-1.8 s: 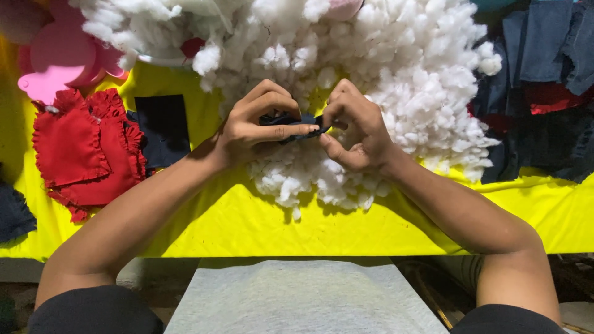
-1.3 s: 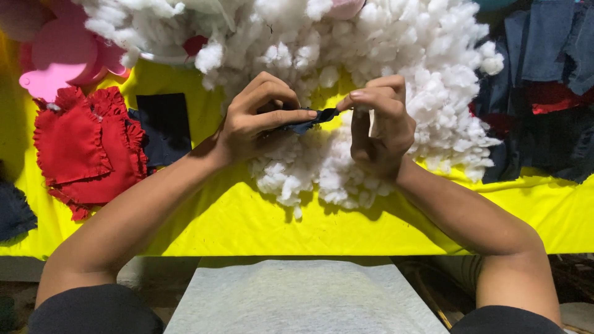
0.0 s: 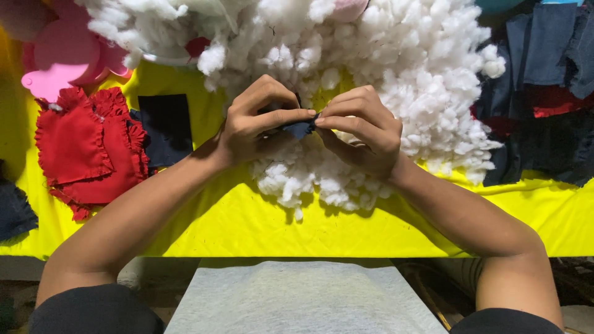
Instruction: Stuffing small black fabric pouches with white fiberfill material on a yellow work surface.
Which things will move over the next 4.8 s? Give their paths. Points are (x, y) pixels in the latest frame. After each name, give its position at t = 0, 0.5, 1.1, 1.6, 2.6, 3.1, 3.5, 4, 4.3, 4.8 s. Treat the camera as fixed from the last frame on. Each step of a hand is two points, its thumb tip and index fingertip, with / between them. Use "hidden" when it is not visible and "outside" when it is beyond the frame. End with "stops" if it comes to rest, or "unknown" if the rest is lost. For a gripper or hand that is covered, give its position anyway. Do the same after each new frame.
small black fabric pouch: (297, 127) (298, 124) (297, 123) (298, 126) (298, 121) (300, 127) (300, 126) (301, 127) (304, 120) (302, 110)
left hand: (301, 120)/(313, 113) (302, 121)/(312, 114) (298, 121)/(311, 109) (297, 126)/(312, 113) (296, 120)/(309, 108) (302, 118)/(313, 115) (302, 124)/(313, 113) (301, 122)/(314, 113) (304, 119)/(315, 104) (297, 109)/(302, 98)
right hand: (318, 119)/(317, 124) (314, 128)/(311, 120) (314, 133)/(317, 123) (315, 132)/(319, 131) (323, 114)/(315, 122) (308, 133)/(319, 129) (311, 128)/(326, 132) (314, 127)/(331, 140) (321, 118)/(331, 128) (330, 117)/(333, 104)

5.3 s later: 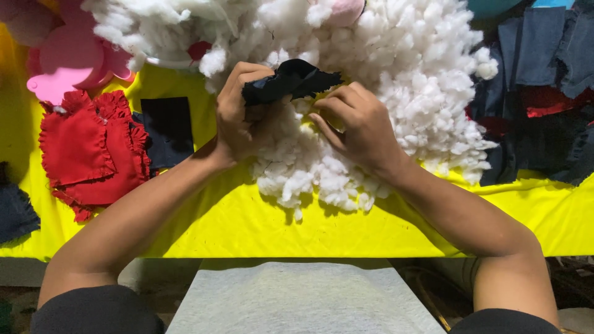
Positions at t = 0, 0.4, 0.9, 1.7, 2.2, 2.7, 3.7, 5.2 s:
small black fabric pouch: (291, 83) (292, 84) (294, 85) (295, 85) (307, 143) (308, 123) (301, 126) (300, 125)
small tuft of white fiberfill: hidden hidden hidden hidden (316, 93) (297, 105) (302, 109) (306, 106)
left hand: (283, 96)/(273, 85) (283, 95)/(276, 84) (287, 95)/(277, 84) (284, 95)/(278, 83) (294, 156)/(302, 131) (300, 118)/(298, 118) (300, 126)/(299, 119) (298, 117)/(290, 122)
right hand: (311, 117)/(318, 108) (324, 107)/(323, 97) (333, 94)/(347, 68) (320, 106)/(327, 99) (323, 103)/(319, 103) (356, 113)/(348, 96) (312, 133)/(318, 107) (303, 142)/(308, 88)

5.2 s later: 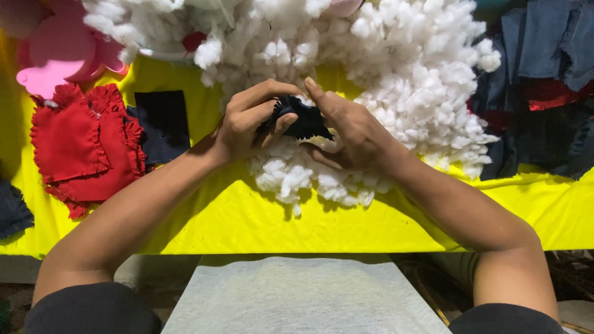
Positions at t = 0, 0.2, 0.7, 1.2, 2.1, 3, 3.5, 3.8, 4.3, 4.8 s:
small black fabric pouch: (299, 120) (302, 121) (302, 133) (298, 132) (295, 120) (285, 122) (292, 129) (294, 125) (295, 124) (290, 138)
small tuft of white fiberfill: (305, 100) (303, 100) (303, 112) (297, 117) (293, 99) (296, 99) (297, 111) (296, 106) (297, 103) (294, 118)
left hand: (297, 112)/(289, 117) (295, 115)/(288, 120) (301, 131)/(302, 117) (295, 127)/(300, 120) (284, 112)/(290, 110) (297, 124)/(306, 106) (300, 129)/(308, 119) (299, 122)/(306, 114) (295, 114)/(306, 110) (302, 134)/(308, 132)
right hand: (302, 137)/(307, 82) (318, 134)/(328, 86) (312, 112)/(314, 97) (305, 124)/(302, 116) (345, 107)/(340, 104) (315, 111)/(311, 118) (303, 141)/(303, 132) (302, 136)/(311, 130) (313, 137)/(312, 119) (309, 117)/(300, 109)

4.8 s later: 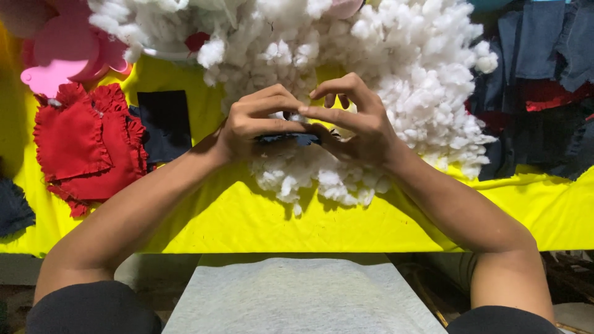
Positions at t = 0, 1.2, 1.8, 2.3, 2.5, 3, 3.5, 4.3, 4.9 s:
small black fabric pouch: (291, 137) (293, 134) (291, 125) (291, 123) (291, 123) (293, 122) (298, 119) (300, 128) (296, 126)
small tuft of white fiberfill: (296, 117) (305, 119) (315, 121) (317, 123) (312, 126) (315, 125) (323, 121) hidden hidden
left hand: (304, 133)/(309, 131) (303, 129)/(307, 130) (299, 119)/(308, 117) (302, 118)/(309, 113) (302, 119)/(308, 113) (299, 120)/(307, 107) (287, 109)/(305, 98) (296, 121)/(311, 110) (291, 117)/(308, 102)
right hand: (311, 117)/(302, 109) (315, 112)/(308, 119) (319, 120)/(316, 121) (314, 122)/(315, 112) (315, 116)/(314, 101) (314, 119)/(310, 97) (317, 120)/(327, 95) (315, 142)/(327, 143) (306, 140)/(322, 141)

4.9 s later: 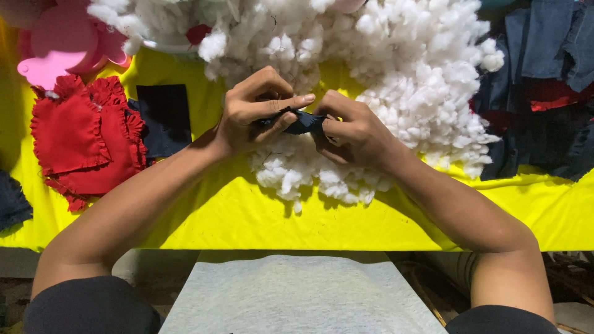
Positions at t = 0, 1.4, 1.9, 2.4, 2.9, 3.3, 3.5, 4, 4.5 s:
small black fabric pouch: (297, 122) (307, 107) stops
left hand: (293, 112)/(311, 98) (301, 108)/(293, 96) (298, 104)/(287, 91) (298, 104)/(289, 91) (299, 105)/(288, 93) (297, 105)/(289, 91) (298, 104)/(289, 92) (300, 106)/(293, 88) (301, 102)/(297, 92)
right hand: (307, 136)/(323, 138) (304, 131)/(317, 109) (307, 127)/(317, 109) (306, 125)/(320, 118) (307, 124)/(323, 118) (305, 126)/(319, 119) (306, 127)/(321, 116) (306, 127)/(321, 119) (308, 123)/(320, 124)

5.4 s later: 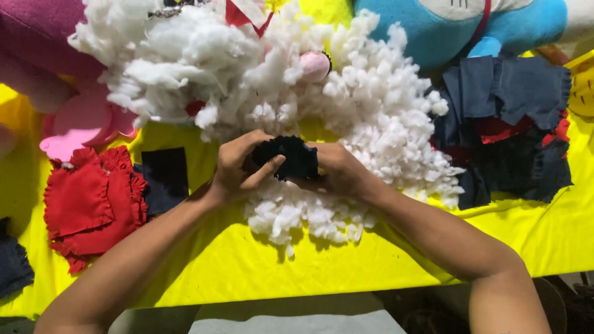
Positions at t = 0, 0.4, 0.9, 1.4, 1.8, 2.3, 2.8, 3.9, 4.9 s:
left hand: (284, 155)/(280, 145) (286, 156)/(281, 146) (286, 157)/(280, 145) (281, 155)/(277, 142) (277, 148)/(270, 138) stops
right hand: (289, 175)/(297, 170) (289, 176)/(297, 169) (289, 178)/(298, 174) (291, 175)/(294, 172) (293, 171)/(300, 159) (295, 171)/(305, 170) (290, 168)/(300, 172) (294, 167)/(304, 167) (295, 165)/(299, 161)

